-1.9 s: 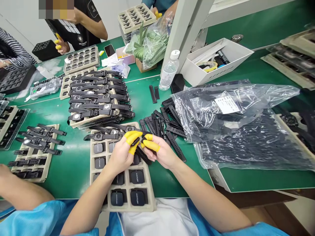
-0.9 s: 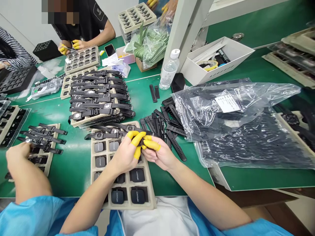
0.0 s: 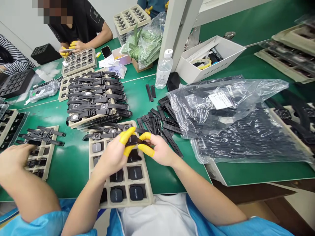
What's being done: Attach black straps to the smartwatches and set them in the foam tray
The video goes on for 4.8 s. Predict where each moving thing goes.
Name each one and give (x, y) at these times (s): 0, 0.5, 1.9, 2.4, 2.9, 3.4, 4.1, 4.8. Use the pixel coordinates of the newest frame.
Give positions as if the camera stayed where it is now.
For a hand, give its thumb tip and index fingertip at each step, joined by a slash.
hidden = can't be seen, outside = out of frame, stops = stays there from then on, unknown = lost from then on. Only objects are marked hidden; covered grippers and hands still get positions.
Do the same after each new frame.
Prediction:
black smartwatch: (132, 140) (127, 144) hidden hidden hidden hidden hidden hidden
black smartwatch: hidden hidden (124, 140) (129, 145) (129, 144) (131, 144) (131, 144) (128, 146)
black watch strap: (145, 143) (139, 145) hidden hidden hidden hidden hidden hidden
pair of black watch straps: hidden hidden (165, 117) (141, 156) (141, 154) (142, 152) (142, 152) (140, 155)
left hand: (128, 144)/(133, 128) (112, 142)/(114, 144) (123, 143)/(126, 135) (127, 147)/(135, 136) (127, 147)/(135, 139) (129, 148)/(136, 135) (129, 151)/(136, 137) (126, 150)/(134, 138)
right hand: (137, 145)/(138, 144) (144, 142)/(144, 145) (161, 119)/(160, 117) (133, 150)/(133, 152) (134, 148)/(134, 151) (135, 144)/(137, 149) (135, 143)/(138, 150) (133, 146)/(135, 152)

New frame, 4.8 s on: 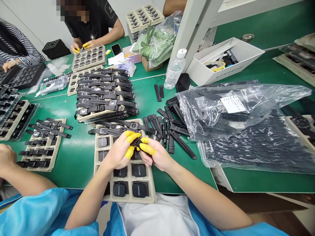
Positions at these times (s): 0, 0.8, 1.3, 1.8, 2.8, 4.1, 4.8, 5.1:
black smartwatch: (136, 142) (111, 128) (109, 130) (137, 143) (139, 142) (117, 142) stops
pair of black watch straps: (147, 151) (141, 152) (146, 149) (146, 155) (148, 150) hidden hidden hidden
left hand: (132, 146)/(141, 135) (116, 129)/(111, 127) (113, 127)/(111, 126) (134, 145)/(144, 135) (138, 149)/(145, 135) (104, 142)/(112, 140) (99, 149)/(101, 147) (102, 146)/(102, 144)
right hand: (140, 142)/(141, 148) (138, 147)/(138, 153) (141, 145)/(142, 146) (139, 148)/(139, 150) (141, 142)/(143, 146) (141, 145)/(138, 145) (154, 125)/(154, 120) (155, 126)/(155, 124)

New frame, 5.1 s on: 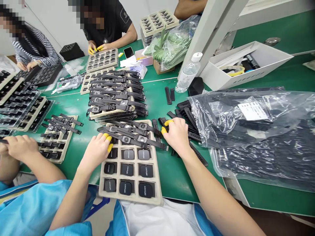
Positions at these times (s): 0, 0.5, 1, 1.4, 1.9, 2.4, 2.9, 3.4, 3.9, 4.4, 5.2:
black smartwatch: hidden (110, 140) (149, 135) (149, 139) (148, 137) (149, 139) (153, 138) (151, 139) (144, 137) (116, 121) (151, 140)
pair of black watch straps: hidden (185, 123) (161, 143) (158, 149) (159, 149) (159, 149) (161, 147) (160, 149) (163, 153) (155, 143) (159, 154)
left hand: (110, 143)/(110, 141) (109, 143)/(108, 143) (147, 141)/(148, 135) (146, 141)/(155, 134) (147, 141)/(155, 133) (146, 141)/(157, 133) (149, 143)/(158, 131) (148, 145)/(156, 135) (148, 138)/(148, 135) (125, 119)/(120, 119) (148, 142)/(159, 133)
right hand: (165, 128)/(164, 126) (179, 122)/(179, 125) (159, 139)/(157, 144) (153, 143)/(151, 147) (154, 141)/(153, 147) (154, 143)/(152, 147) (156, 139)/(157, 145) (154, 140)/(155, 146) (156, 140)/(153, 147) (151, 145)/(153, 147) (154, 142)/(155, 145)

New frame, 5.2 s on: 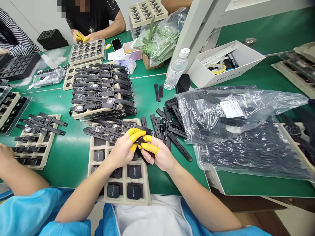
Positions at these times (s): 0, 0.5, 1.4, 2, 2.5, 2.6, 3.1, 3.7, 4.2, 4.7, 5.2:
black smartwatch: (139, 140) (141, 141) (123, 136) (98, 146) (97, 143) stops
black smartwatch: (132, 155) (132, 155) (132, 155) (132, 155) (132, 155) (132, 155) (132, 155) (132, 144) (131, 135) (135, 139) (136, 139)
pair of black watch straps: (147, 155) (148, 149) (141, 142) hidden hidden hidden hidden hidden hidden hidden hidden
pair of black watch straps: hidden hidden hidden hidden hidden hidden hidden (163, 114) (146, 139) (143, 150) (144, 150)
left hand: (135, 142)/(147, 133) (138, 146)/(148, 134) (120, 141)/(126, 125) (87, 146)/(92, 147) (92, 140)/(93, 140) (91, 139)/(92, 139) (121, 157)/(122, 153) (132, 157)/(132, 159) (133, 135)/(133, 130) (131, 141)/(142, 131) (132, 142)/(144, 133)
right hand: (142, 143)/(142, 146) (143, 142)/(143, 145) (140, 146)/(140, 145) (167, 124)/(166, 119) (164, 126)/(165, 121) (163, 125)/(163, 119) (156, 128)/(156, 123) (164, 121)/(169, 120) (147, 138)/(145, 144) (140, 147)/(138, 146) (139, 145)/(139, 149)

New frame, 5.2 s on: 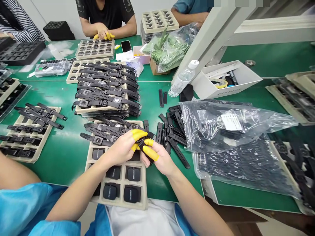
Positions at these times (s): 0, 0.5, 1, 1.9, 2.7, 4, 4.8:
black smartwatch: (140, 141) (142, 142) (144, 140) (142, 143) (107, 122) (143, 145) (129, 138)
pair of black watch straps: (148, 153) (149, 154) (152, 151) (150, 151) (142, 151) (150, 155) (147, 144)
left hand: (135, 143)/(148, 135) (138, 144)/(150, 136) (139, 146)/(151, 134) (139, 149)/(148, 140) (118, 122)/(114, 119) (141, 149)/(151, 138) (124, 142)/(134, 130)
right hand: (143, 147)/(141, 151) (144, 147)/(144, 153) (148, 141)/(148, 150) (146, 143)/(146, 150) (141, 149)/(140, 154) (145, 144)/(144, 147) (144, 148)/(144, 148)

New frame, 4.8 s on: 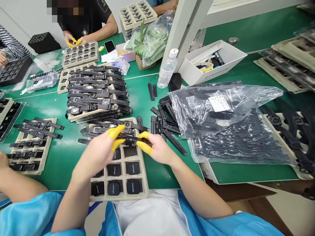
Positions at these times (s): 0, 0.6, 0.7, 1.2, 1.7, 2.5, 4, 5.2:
black smartwatch: (122, 136) (131, 151) (131, 150) (131, 150) (131, 150) hidden hidden hidden
black smartwatch: (116, 154) (116, 154) (115, 154) (114, 154) (112, 155) (133, 141) stops
pair of black watch straps: (139, 140) (146, 152) hidden hidden hidden hidden hidden hidden
left hand: (117, 141)/(124, 128) (116, 148)/(119, 148) (116, 148)/(117, 147) (111, 160)/(112, 154) (110, 155)/(110, 155) (128, 143)/(140, 134) (132, 144)/(137, 133) (131, 146)/(137, 134)
right hand: (136, 143)/(137, 143) (149, 154)/(151, 154) (149, 144)/(151, 144) (153, 122)/(153, 115) (164, 113)/(171, 113) (136, 146)/(135, 149) (136, 140)/(139, 144) (136, 140)/(138, 145)

